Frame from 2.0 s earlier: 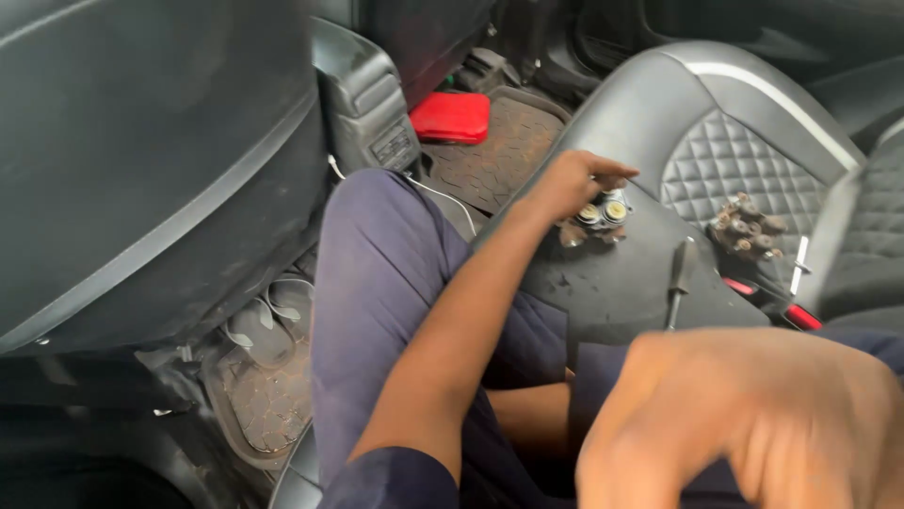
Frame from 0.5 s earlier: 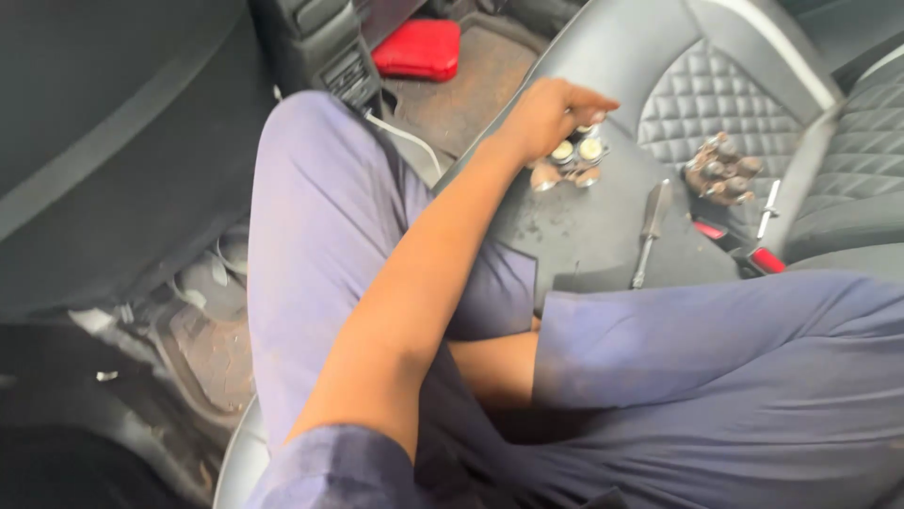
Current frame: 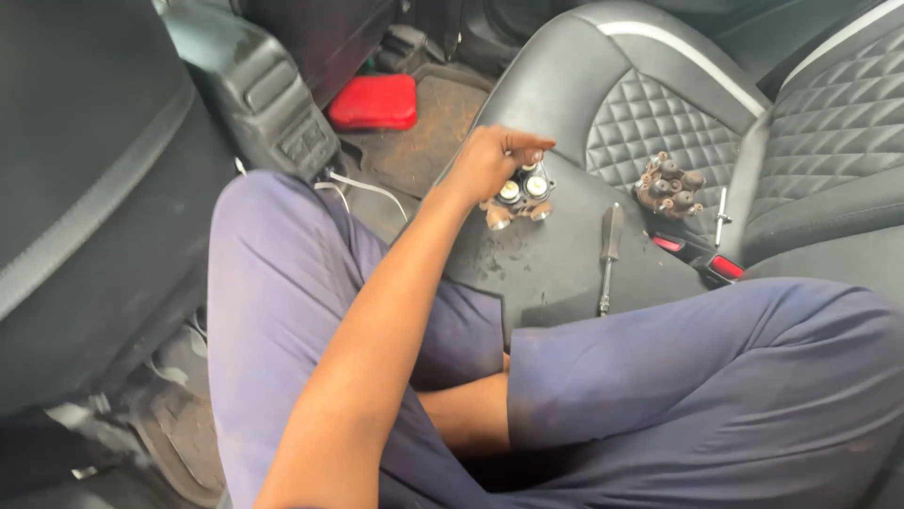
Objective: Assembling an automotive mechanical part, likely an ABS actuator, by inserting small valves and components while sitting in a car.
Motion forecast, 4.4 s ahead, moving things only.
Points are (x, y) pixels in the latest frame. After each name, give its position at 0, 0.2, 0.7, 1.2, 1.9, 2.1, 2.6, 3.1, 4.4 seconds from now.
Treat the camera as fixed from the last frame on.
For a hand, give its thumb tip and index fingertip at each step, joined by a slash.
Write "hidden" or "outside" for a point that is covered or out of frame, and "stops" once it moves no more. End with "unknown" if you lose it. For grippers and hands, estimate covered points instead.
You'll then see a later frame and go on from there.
small spring valve with silver cap: hidden hidden hidden hidden (545, 451) (518, 291) (519, 332) (558, 175) (543, 195)
left hand: (537, 155)/(549, 138) (534, 158)/(547, 142) (540, 159)/(551, 143) (543, 168)/(555, 151) (534, 167)/(552, 146) (536, 166)/(545, 149) (539, 149)/(552, 135) (535, 159)/(550, 142) (547, 184)/(552, 161)

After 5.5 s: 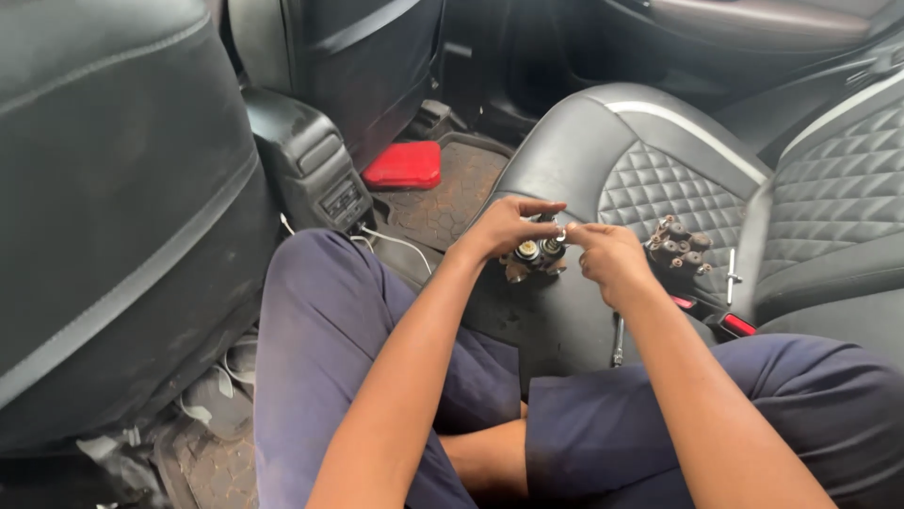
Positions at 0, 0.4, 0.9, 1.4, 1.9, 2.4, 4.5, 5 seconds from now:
left hand: (559, 232)/(562, 205) (557, 235)/(562, 206) (566, 237)/(569, 206) (558, 232)/(560, 199) (552, 202)/(547, 191) (539, 180)/(536, 180) unknown
right hand: (568, 226)/(565, 235) (569, 226)/(567, 231) (572, 232)/(568, 230) (569, 223)/(569, 227) (578, 212)/(571, 230) (605, 217)/(595, 226) (602, 173)/(541, 182) (597, 156)/(542, 167)

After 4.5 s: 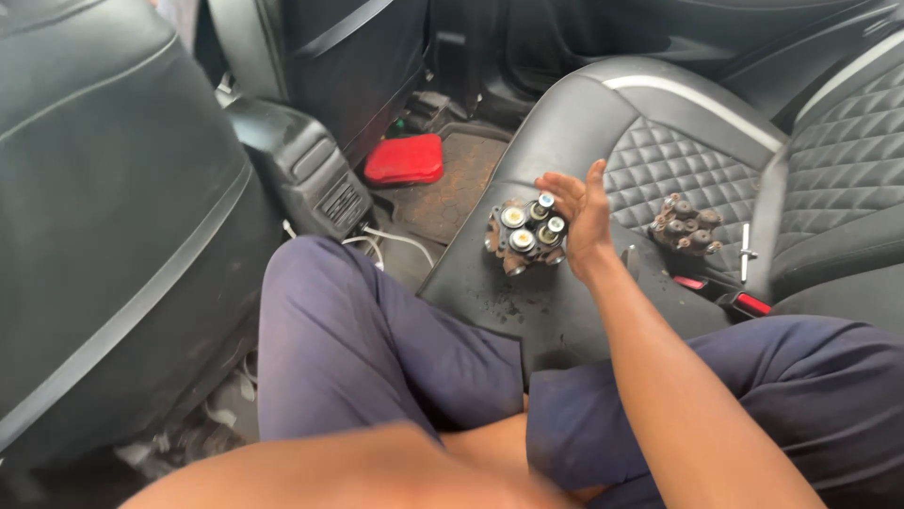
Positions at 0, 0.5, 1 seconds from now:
right hand: (609, 158)/(547, 173) (602, 141)/(546, 157) (591, 140)/(541, 155)

